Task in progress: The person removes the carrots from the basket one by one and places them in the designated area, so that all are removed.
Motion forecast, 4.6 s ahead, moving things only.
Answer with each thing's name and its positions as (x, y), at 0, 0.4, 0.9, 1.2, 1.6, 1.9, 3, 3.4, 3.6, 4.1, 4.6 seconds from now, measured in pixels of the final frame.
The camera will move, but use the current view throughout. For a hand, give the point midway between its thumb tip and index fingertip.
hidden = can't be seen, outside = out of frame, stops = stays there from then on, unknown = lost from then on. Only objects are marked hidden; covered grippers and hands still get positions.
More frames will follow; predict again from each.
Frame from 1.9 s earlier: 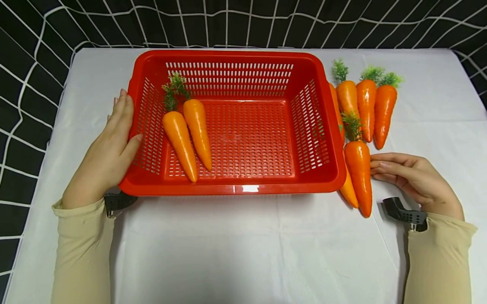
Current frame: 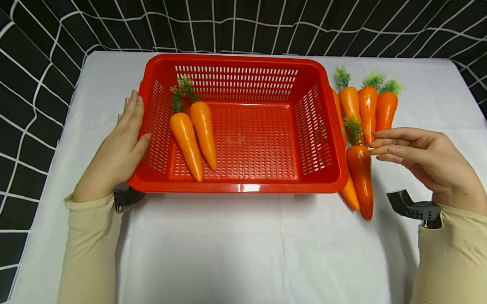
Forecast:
right hand: (378, 144) (340, 122) (284, 104) (248, 104) (230, 103) (230, 109) (220, 130) (219, 132) (219, 132) (216, 130) (215, 128)

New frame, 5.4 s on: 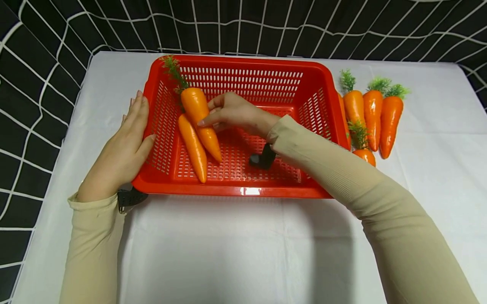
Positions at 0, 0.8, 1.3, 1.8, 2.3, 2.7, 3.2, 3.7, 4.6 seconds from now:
light orange toy carrot: (199, 117) (207, 90) (233, 81) (273, 91) (304, 96) (328, 100) (359, 106) (373, 117) (404, 138)
right hand: (215, 123) (222, 98) (245, 91) (279, 99) (307, 105) (329, 106) (358, 116) (373, 127) (401, 142)

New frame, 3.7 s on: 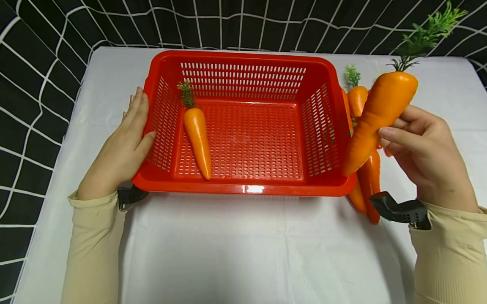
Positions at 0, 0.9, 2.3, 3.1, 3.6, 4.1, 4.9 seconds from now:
light orange toy carrot: (379, 114) (411, 136) (399, 177) (394, 184) (393, 182) stops
right hand: (378, 125) (408, 140) (396, 177) stops

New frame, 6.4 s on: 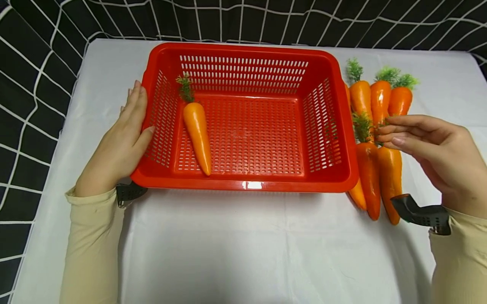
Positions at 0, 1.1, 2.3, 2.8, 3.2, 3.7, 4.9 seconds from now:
light orange toy carrot: (197, 133) (197, 133) (197, 133) (197, 133) (193, 135) (188, 135) (174, 133)
right hand: (386, 132) (296, 99) (223, 120) (224, 129) (218, 133) (213, 135) (202, 135)

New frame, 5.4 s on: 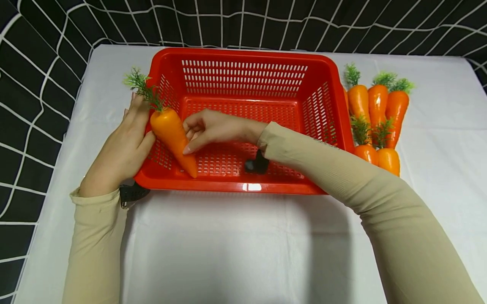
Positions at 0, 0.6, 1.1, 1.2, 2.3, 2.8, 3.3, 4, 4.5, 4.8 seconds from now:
light orange toy carrot: (174, 139) (178, 134) (191, 122) (198, 121) (272, 112) (295, 111) (317, 107) (356, 107) (386, 106) (402, 110)
right hand: (200, 148) (202, 151) (214, 142) (221, 142) (280, 134) (300, 134) (318, 134) (348, 132) (368, 131) (382, 132)

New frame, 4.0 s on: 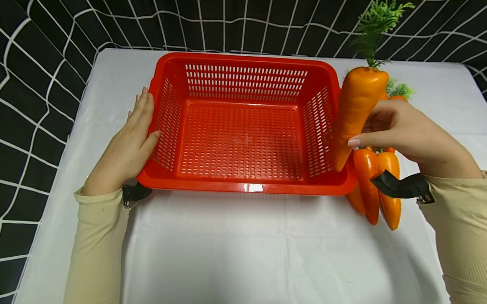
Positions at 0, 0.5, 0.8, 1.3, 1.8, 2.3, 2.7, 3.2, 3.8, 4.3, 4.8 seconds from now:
light orange toy carrot: (355, 111) (385, 110) (401, 115) (427, 122) (447, 142) (449, 157) (432, 169) (418, 178) (411, 176) stops
right hand: (347, 135) (367, 134) (381, 136) (401, 139) (423, 151) (425, 168) (414, 175) (407, 184) (400, 184) (403, 180) (408, 177)

